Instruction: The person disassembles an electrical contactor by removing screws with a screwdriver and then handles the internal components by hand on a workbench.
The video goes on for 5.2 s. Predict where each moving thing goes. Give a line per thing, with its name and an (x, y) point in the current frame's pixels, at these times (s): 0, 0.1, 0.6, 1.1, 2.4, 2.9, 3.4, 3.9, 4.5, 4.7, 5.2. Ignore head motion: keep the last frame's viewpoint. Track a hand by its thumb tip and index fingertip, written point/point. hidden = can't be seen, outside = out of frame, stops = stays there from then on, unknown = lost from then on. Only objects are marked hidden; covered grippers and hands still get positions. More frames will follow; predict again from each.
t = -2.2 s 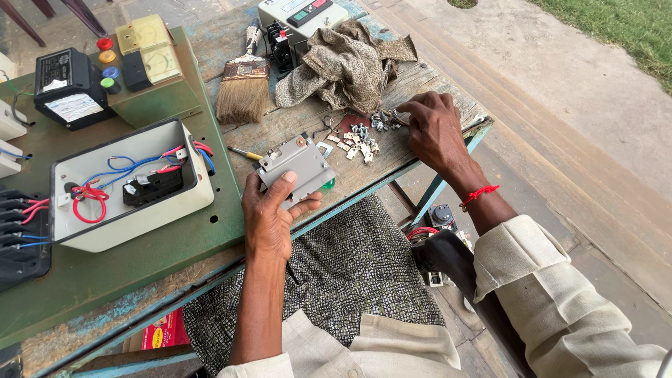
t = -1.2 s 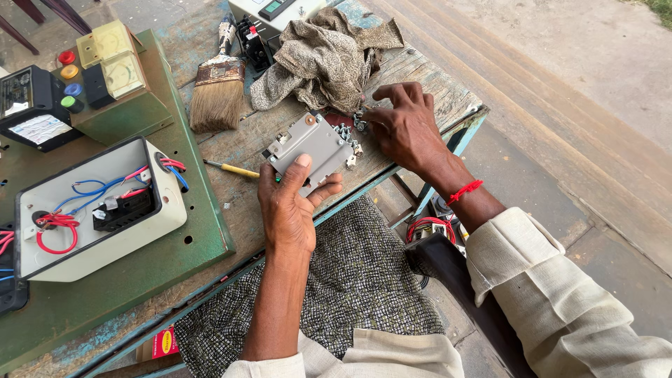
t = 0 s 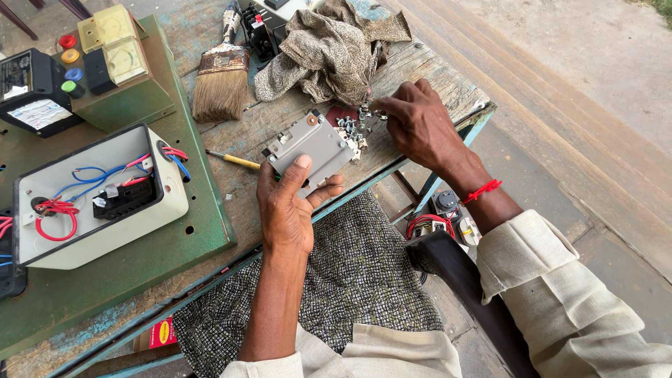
grey and black contactor: (309, 151) (308, 151) (311, 152) (310, 152) (300, 157) (299, 156) (295, 157) (287, 155) stops
left hand: (305, 164)/(294, 145) (304, 163)/(295, 145) (306, 163)/(297, 147) (305, 165)/(296, 148) (295, 168)/(286, 153) (294, 169)/(287, 154) (289, 168)/(285, 155) (283, 168)/(277, 152) (282, 167)/(277, 153) stops
right hand: (391, 114)/(374, 108) (393, 119)/(378, 116) (408, 115)/(388, 107) (416, 103)/(401, 101) (385, 111)/(368, 104) (381, 112)/(366, 106) (376, 116)/(357, 109) (374, 126)/(352, 117) (371, 116)/(361, 114) (360, 120)/(359, 116) (365, 109)/(370, 126)

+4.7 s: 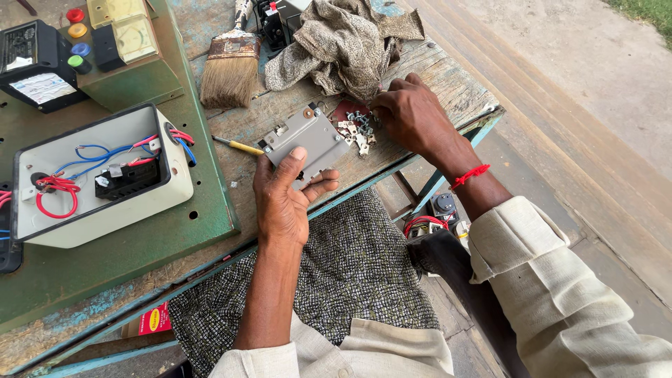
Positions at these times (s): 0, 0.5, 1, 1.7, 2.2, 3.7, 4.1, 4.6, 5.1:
grey and black contactor: (303, 143) (301, 144) (294, 149) (282, 157) (284, 164) (276, 164) (276, 162) stops
left hand: (300, 153)/(292, 142) (295, 155)/(288, 141) (287, 161)/(283, 148) (265, 169)/(280, 161) (258, 170)/(281, 164) (254, 165)/(289, 162) (256, 165)/(286, 163) (255, 166)/(287, 162) (254, 164)/(282, 159)
right hand: (376, 114)/(375, 110) (381, 103)/(385, 121) (368, 103)/(368, 106) (277, 192)/(280, 182) (274, 170)/(259, 165) (275, 184)/(260, 178) (269, 188)/(259, 184) (263, 194)/(250, 187) (268, 188)/(264, 182)

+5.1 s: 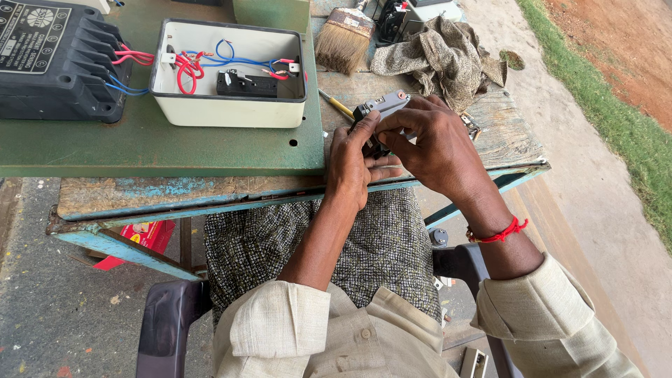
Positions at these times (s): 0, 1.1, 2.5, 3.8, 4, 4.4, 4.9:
left hand: (371, 115)/(380, 125) (373, 118)/(368, 124) (374, 120)/(371, 127) (376, 123)/(368, 130) stops
right hand: (386, 137)/(383, 131) (378, 143)/(393, 141) (385, 144)/(388, 140) (384, 140)/(397, 141) (387, 145)/(394, 137) (384, 140)/(402, 143) (387, 140)/(405, 142)

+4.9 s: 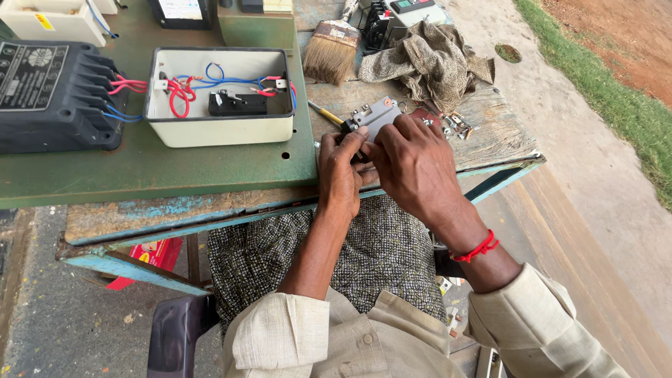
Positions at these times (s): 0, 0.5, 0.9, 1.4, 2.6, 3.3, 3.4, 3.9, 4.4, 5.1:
grey and black contactor: (371, 124) (357, 110) (355, 117) (365, 101) (356, 90) stops
yellow screwdriver with green handle: (334, 119) (376, 145) (383, 126) (406, 112) (404, 146) (404, 148) (404, 147) (405, 140) (416, 144) (416, 141)
left hand: (359, 131)/(353, 137) (370, 122)/(341, 105) (367, 129)/(344, 109) (377, 118)/(353, 92) (372, 109)/(338, 59) stops
right hand: (371, 147)/(389, 148) (382, 153)/(389, 141) (400, 139)/(405, 135) (429, 152)/(427, 140) (431, 174)/(434, 166) (431, 173)/(430, 170) (432, 173)/(429, 168) (430, 162)/(434, 157) (434, 173)/(451, 152) (433, 172)/(455, 143)

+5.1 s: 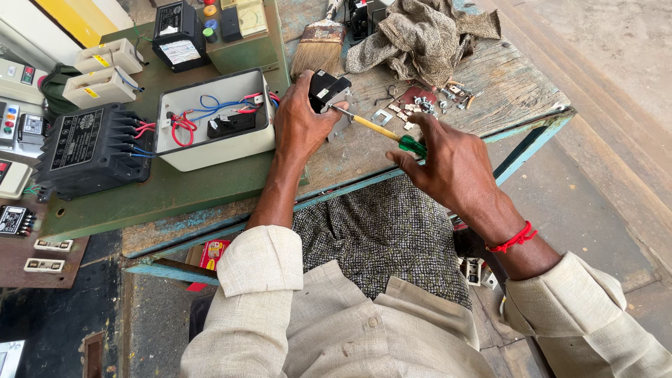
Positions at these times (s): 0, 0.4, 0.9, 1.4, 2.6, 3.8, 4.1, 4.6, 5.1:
yellow screwdriver with green handle: (379, 129) (379, 129) (378, 129) (375, 130) (374, 133) (374, 129) (372, 132) (384, 132) (396, 136)
right hand: (393, 157)/(414, 123) (394, 156)/(414, 131) (396, 146)/(414, 141) (392, 153)/(408, 137) (390, 151)/(412, 143) (390, 149)/(405, 143) (390, 149)/(405, 144) (403, 145)/(411, 144) (412, 148)/(425, 143)

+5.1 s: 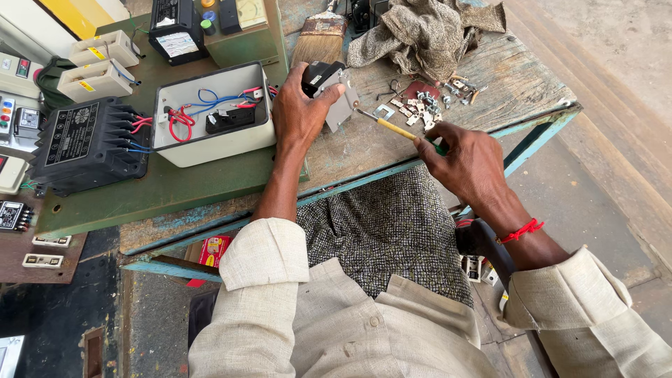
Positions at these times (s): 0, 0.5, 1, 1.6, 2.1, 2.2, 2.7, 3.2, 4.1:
right hand: (417, 144)/(431, 138) (416, 144)/(428, 138) (415, 144)/(427, 137) (415, 148)/(424, 146) (408, 148)/(430, 138) (415, 146)/(431, 150) (399, 157)/(418, 129) (412, 150)/(427, 142) (408, 153)/(421, 145)

